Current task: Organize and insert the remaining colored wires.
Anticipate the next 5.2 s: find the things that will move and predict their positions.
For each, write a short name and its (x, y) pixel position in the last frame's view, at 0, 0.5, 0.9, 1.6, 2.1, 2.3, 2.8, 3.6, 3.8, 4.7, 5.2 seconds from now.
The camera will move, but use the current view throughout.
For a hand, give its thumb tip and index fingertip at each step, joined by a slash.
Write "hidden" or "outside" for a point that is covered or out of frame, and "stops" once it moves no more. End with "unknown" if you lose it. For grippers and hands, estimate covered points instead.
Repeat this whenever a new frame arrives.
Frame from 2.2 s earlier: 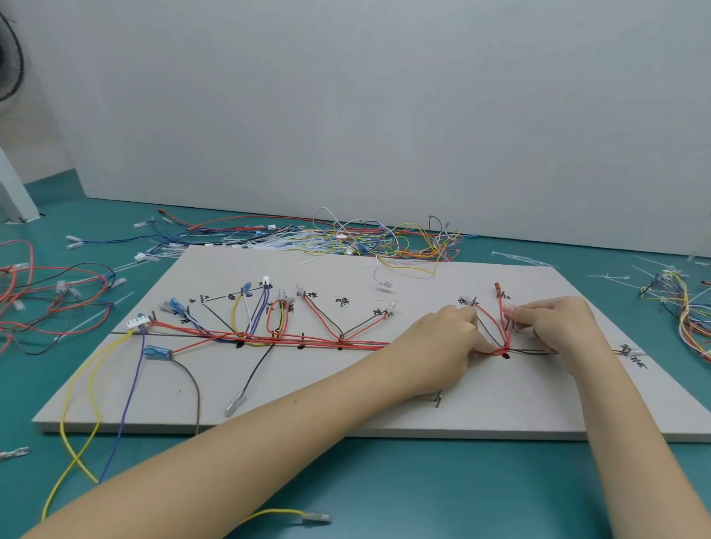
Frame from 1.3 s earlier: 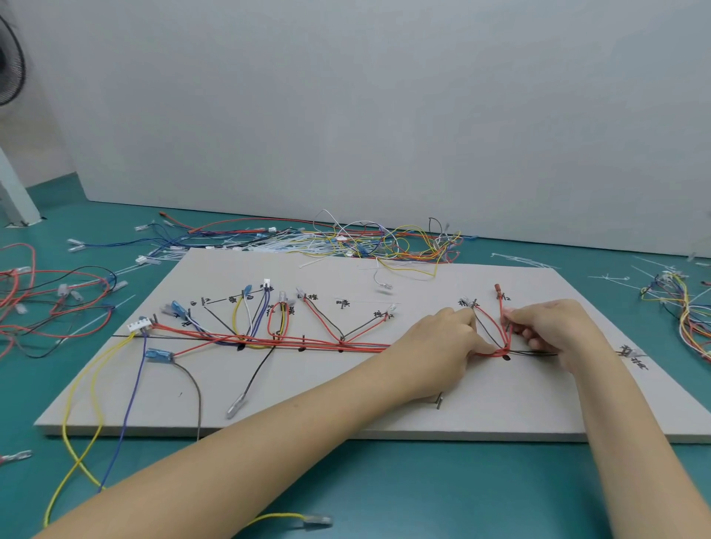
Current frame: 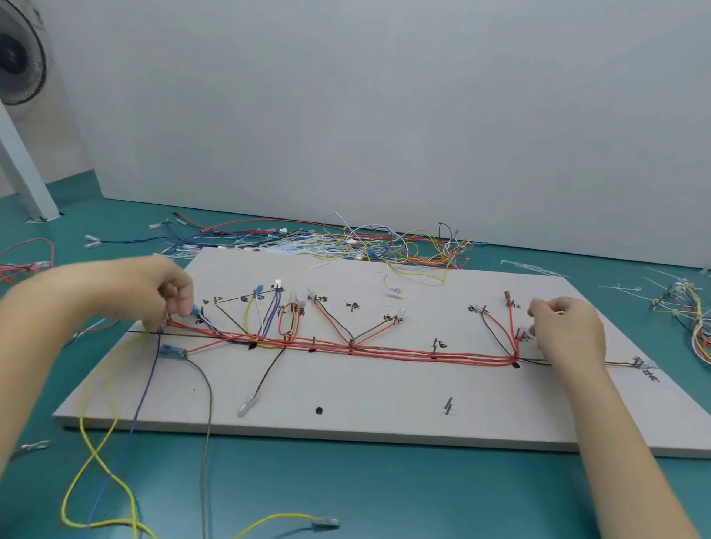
blue, red and white linked wire: (133, 422) (139, 426) (239, 421) (385, 300) (416, 296) (419, 311) (412, 308) (397, 292) (393, 286) (394, 270) (387, 267)
left hand: (138, 319)/(174, 323) (171, 349)/(173, 333) (272, 322)/(261, 316) (323, 302)/(315, 297) (289, 317)/(298, 323) (277, 332)/(285, 328) (272, 339)/(279, 340) (274, 339)/(274, 330) (285, 338)/(284, 329) (281, 332)/(279, 334) (278, 323)/(278, 322)
right hand: (539, 303)/(531, 316) (500, 299)/(492, 313) (376, 295)/(369, 318) (385, 288)/(354, 285) (467, 267)/(454, 260) (474, 284)/(466, 271) (463, 286)/(457, 272) (440, 272)/(437, 259) (436, 266)/(431, 253) (440, 245)/(436, 233) (434, 238)/(430, 223)

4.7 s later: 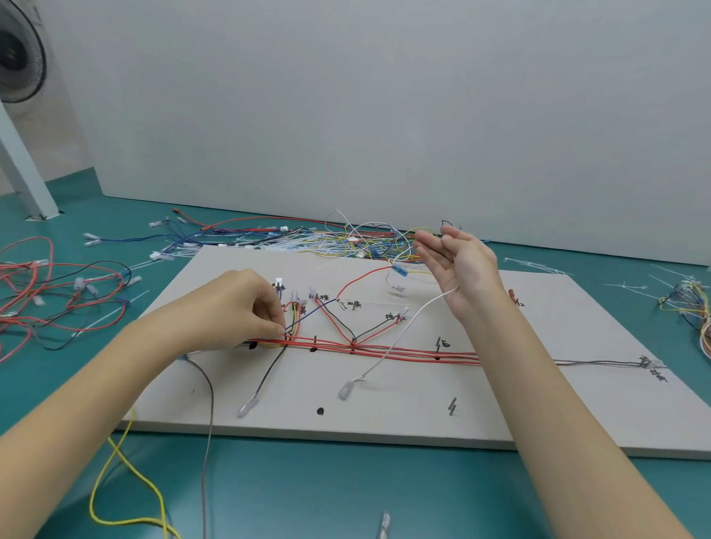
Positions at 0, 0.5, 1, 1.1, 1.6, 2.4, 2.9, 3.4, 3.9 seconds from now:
blue, red and white linked wire: (397, 268) (389, 264) (366, 264) (362, 264) (341, 264) (320, 274) (310, 275) (294, 281) (274, 296)
left hand: (282, 330)/(279, 333) (279, 321)/(279, 321) (298, 290)/(298, 278) (300, 286)/(300, 275) (299, 283)/(304, 277) (286, 278)/(285, 272) (273, 283)/(272, 277) (268, 283)/(271, 287) (261, 266)/(255, 287)
right hand: (443, 242)/(439, 230) (437, 236)/(433, 221) (416, 238)/(410, 222) (413, 239)/(405, 224) (388, 248)/(377, 233) (375, 271)/(365, 260) (372, 281)/(364, 269) (358, 293)/(345, 288) (309, 314)/(295, 315)

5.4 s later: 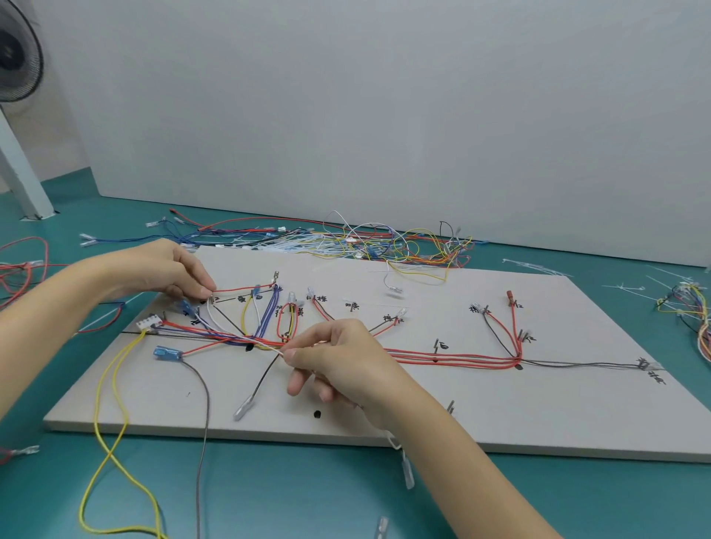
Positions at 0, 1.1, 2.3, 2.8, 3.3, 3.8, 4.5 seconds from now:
blue, red and white linked wire: (231, 325) (270, 345) (231, 325) (231, 325) (231, 325) stops
left hand: (201, 298)/(210, 294) (250, 333)/(251, 334) (379, 347)/(396, 359) (410, 347)/(434, 354) (406, 345)/(431, 351) (410, 345)/(439, 346) (373, 324)/(390, 329)
right hand: (290, 353)/(284, 357) (341, 377)/(343, 383) (431, 360)/(447, 366) (458, 353)/(462, 360) (426, 328)/(418, 325) (427, 336)/(448, 343) (444, 325)/(458, 356)

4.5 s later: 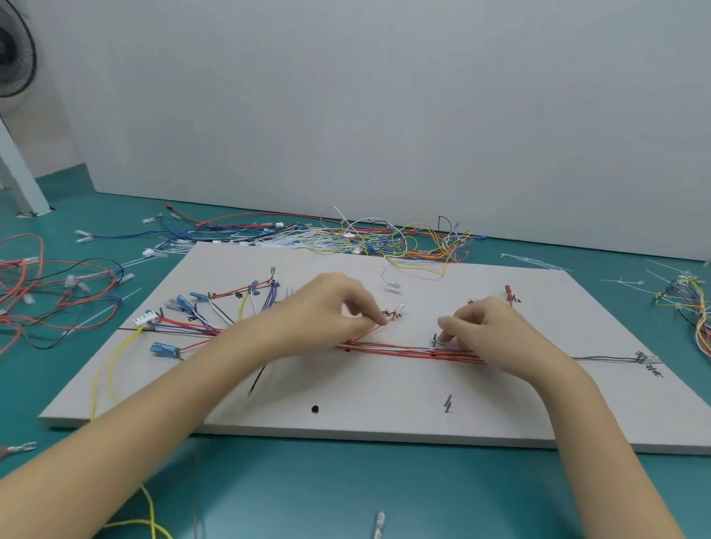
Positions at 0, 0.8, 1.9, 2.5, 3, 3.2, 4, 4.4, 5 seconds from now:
long yellow wire with two terminals: (94, 406) (109, 442) (220, 415) (378, 330) (426, 304) (435, 298) (436, 303) (445, 294) (423, 312)
yellow wire with one terminal: (128, 522) (89, 494) (219, 417) (369, 392) (346, 305) (337, 329) (270, 393) (277, 404) (241, 411)
left hand: (370, 319)/(387, 324) (139, 348)/(139, 317) (292, 320)/(265, 335) (335, 281)/(320, 303) (354, 307)/(307, 311) (332, 341)/(289, 323) (368, 315)/(361, 313) (373, 305)/(371, 313) (352, 293)/(346, 302)
right hand: (442, 320)/(456, 350) (446, 313)/(444, 335) (428, 293)/(418, 312) (392, 261)/(324, 312) (397, 299)/(377, 305) (409, 300)/(387, 308) (389, 334)/(373, 353) (385, 326)/(360, 358) (456, 242)/(384, 301)

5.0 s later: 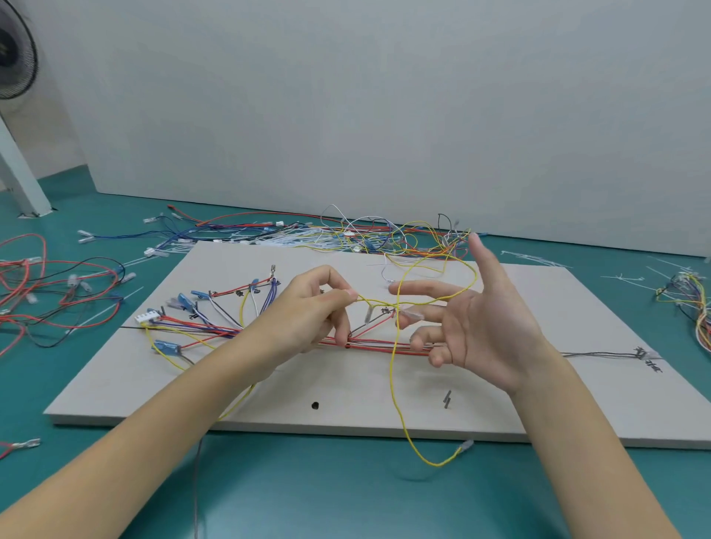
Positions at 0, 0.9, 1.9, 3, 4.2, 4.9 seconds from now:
long yellow wire with two terminals: (417, 302) (409, 282) (399, 290) (406, 294) (394, 283) (407, 287)
yellow wire with one terminal: (242, 406) (232, 410) (252, 404) (241, 418) (272, 446) (272, 446)
left hand: (352, 290)/(346, 299) (351, 311)/(349, 316) (338, 295)/(363, 289) (368, 306)/(372, 313) (326, 354)/(330, 389) (352, 301)/(365, 311)
right hand: (454, 238)/(383, 297) (414, 310)/(396, 306) (380, 347)/(390, 352) (399, 325)/(398, 332) (417, 286)/(406, 294) (448, 263)/(457, 263)

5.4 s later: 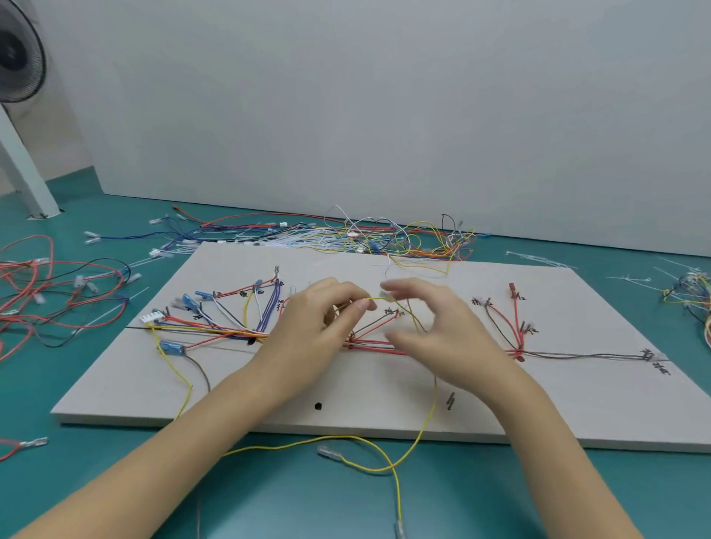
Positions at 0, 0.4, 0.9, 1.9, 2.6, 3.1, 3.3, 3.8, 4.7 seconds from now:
long yellow wire with two terminals: (394, 300) (414, 279) (383, 298) (400, 335) (398, 322) (369, 307) (365, 311) (366, 298) (355, 320)
left hand: (366, 300)/(376, 310) (350, 280)/(364, 292) (363, 301)/(377, 311) (357, 339)/(358, 331) (358, 336)/(356, 336) (360, 336)/(355, 336) (357, 330)/(362, 304) (357, 342)/(391, 317) (362, 335)/(317, 279)
right hand: (391, 328)/(375, 284) (503, 296)/(466, 265) (389, 305)/(380, 293) (417, 322)/(424, 334) (413, 306)/(414, 318) (374, 284)/(377, 283) (367, 296)/(373, 287) (368, 295)/(371, 295) (344, 287)/(343, 284)

